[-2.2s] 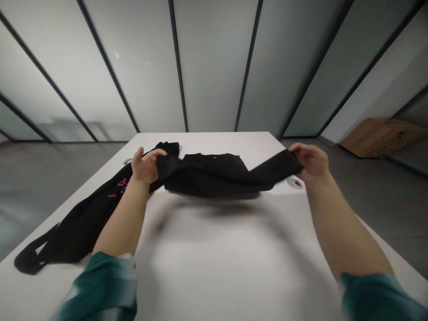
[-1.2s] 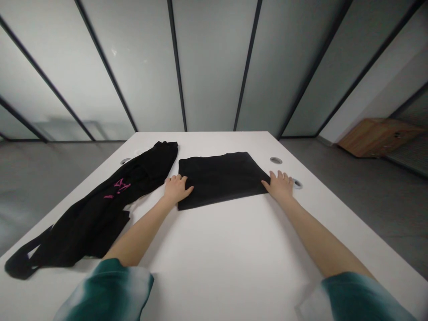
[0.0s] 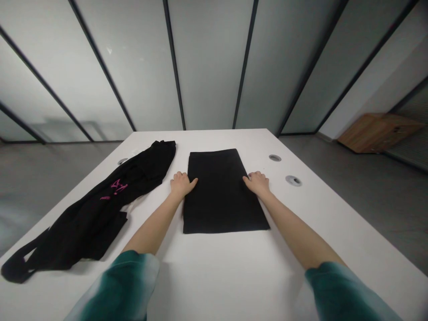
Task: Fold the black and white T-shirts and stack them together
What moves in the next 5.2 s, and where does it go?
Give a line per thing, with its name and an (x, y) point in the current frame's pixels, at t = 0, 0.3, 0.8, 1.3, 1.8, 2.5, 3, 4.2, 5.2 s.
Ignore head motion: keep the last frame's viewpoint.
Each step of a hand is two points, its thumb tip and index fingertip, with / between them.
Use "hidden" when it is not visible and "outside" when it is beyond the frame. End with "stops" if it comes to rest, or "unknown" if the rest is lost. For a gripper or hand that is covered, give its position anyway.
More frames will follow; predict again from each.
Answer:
plain black T-shirt: (219, 191) (220, 191) (219, 188) (221, 174) (222, 145) (218, 173) (216, 180) (207, 174) (212, 176)
left hand: (196, 179)/(186, 178) (195, 180)/(190, 180) (195, 175)/(191, 171) (187, 151)/(185, 148) (189, 120)/(190, 120) (206, 194)/(207, 185) (202, 190)/(199, 182) (208, 175)/(212, 175) (201, 190)/(202, 179)
right hand: (244, 177)/(249, 177) (246, 178)/(248, 180) (248, 174)/(251, 174) (262, 152)/(266, 152) (265, 122)/(263, 123) (239, 186)/(239, 179) (235, 192)/(231, 187) (242, 184)/(240, 183) (225, 178)/(224, 176)

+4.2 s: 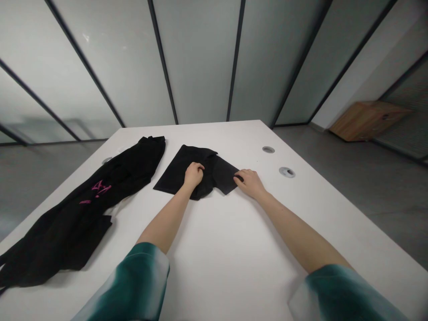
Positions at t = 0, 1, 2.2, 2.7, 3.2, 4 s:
plain black T-shirt: (198, 169) (204, 171) (204, 165) (204, 160) (203, 169) (210, 172)
left hand: (200, 170)/(204, 170) (193, 186)/(193, 175) (190, 152)/(189, 154) (188, 149)/(187, 146) (187, 188)/(192, 185) (200, 195)/(197, 183)
right hand: (235, 177)/(233, 177) (218, 173)/(216, 170) (220, 146)/(220, 148) (222, 142)/(218, 139) (228, 186)/(225, 182) (231, 175)/(230, 170)

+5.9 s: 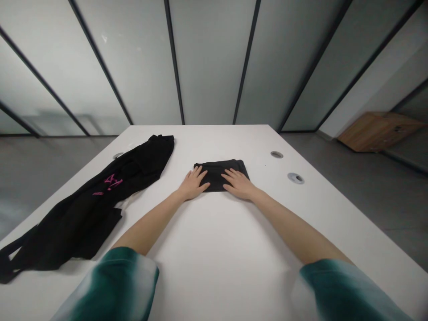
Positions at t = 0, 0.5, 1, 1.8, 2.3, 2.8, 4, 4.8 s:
plain black T-shirt: (220, 175) (298, 168) (301, 167) stops
black T-shirt with pink lettering: (96, 198) (96, 198) (96, 198) (96, 198) (96, 198) (96, 198) (144, 187) (212, 191)
left hand: (209, 184)/(207, 173) (198, 175)/(196, 169) (193, 174)/(193, 172) (192, 178)/(191, 172) (192, 178)/(190, 172) (191, 178)/(189, 171) (214, 163)/(213, 160) (194, 164)/(193, 159)
right hand: (223, 186)/(221, 176) (274, 174)/(274, 169) (260, 173)/(256, 166) (242, 178)/(239, 173) (242, 178)/(239, 173) (241, 178)/(239, 173) (237, 178)/(235, 169) unknown

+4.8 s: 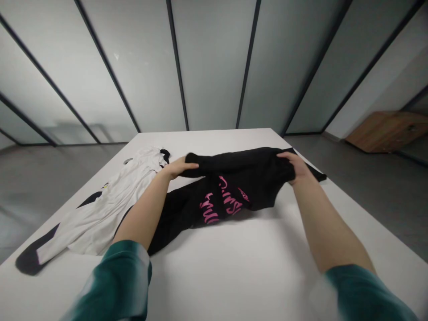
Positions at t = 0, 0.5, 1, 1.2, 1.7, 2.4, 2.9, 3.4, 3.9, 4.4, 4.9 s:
black T-shirt with pink lettering: (215, 192) (207, 186) (208, 193) (210, 196) (210, 200) (211, 188) (201, 186) (196, 185) (197, 187) (208, 198) (209, 200)
left hand: (198, 167)/(197, 163) (174, 152)/(163, 145) (199, 194)/(193, 184) (194, 176)/(190, 174) (190, 174)/(183, 172) (193, 151)/(190, 144) (202, 182)/(192, 173) (198, 179)/(197, 173) (182, 168)/(189, 168) (188, 174)/(187, 172) (198, 185)/(194, 171)

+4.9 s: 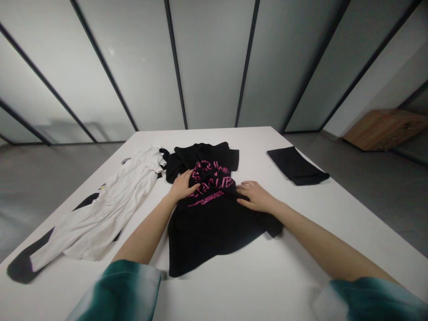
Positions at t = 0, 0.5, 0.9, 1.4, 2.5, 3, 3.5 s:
left hand: (199, 184)/(195, 170) (198, 184)/(195, 173) (199, 185)/(195, 173) (196, 186)/(200, 174) (188, 176)/(189, 175) (185, 176)/(185, 174) (184, 177)/(184, 174)
right hand: (237, 199)/(234, 194) (233, 174)/(230, 167) (259, 171)/(265, 172) (243, 189)/(242, 185) (267, 165)/(271, 163) (284, 163)/(284, 160) (246, 149)/(241, 146)

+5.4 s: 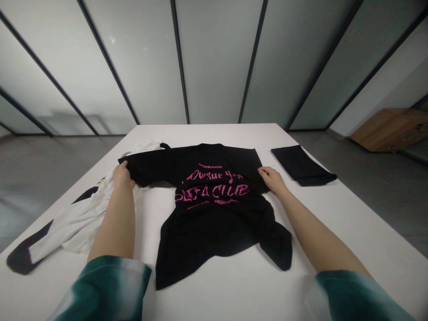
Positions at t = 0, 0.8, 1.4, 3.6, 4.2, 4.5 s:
black T-shirt with pink lettering: (214, 201) (215, 201) (215, 203) (215, 198) (219, 190) (222, 192)
left hand: (131, 160)/(133, 157) (173, 150)/(174, 148) (177, 157)/(178, 161) (184, 139)/(178, 134) (185, 191)/(171, 195) (177, 213)/(181, 193)
right hand: (259, 171)/(256, 172) (258, 171)/(255, 172) (253, 157)/(252, 161) (249, 139)/(255, 136) (268, 194)/(280, 200) (283, 214)/(282, 209)

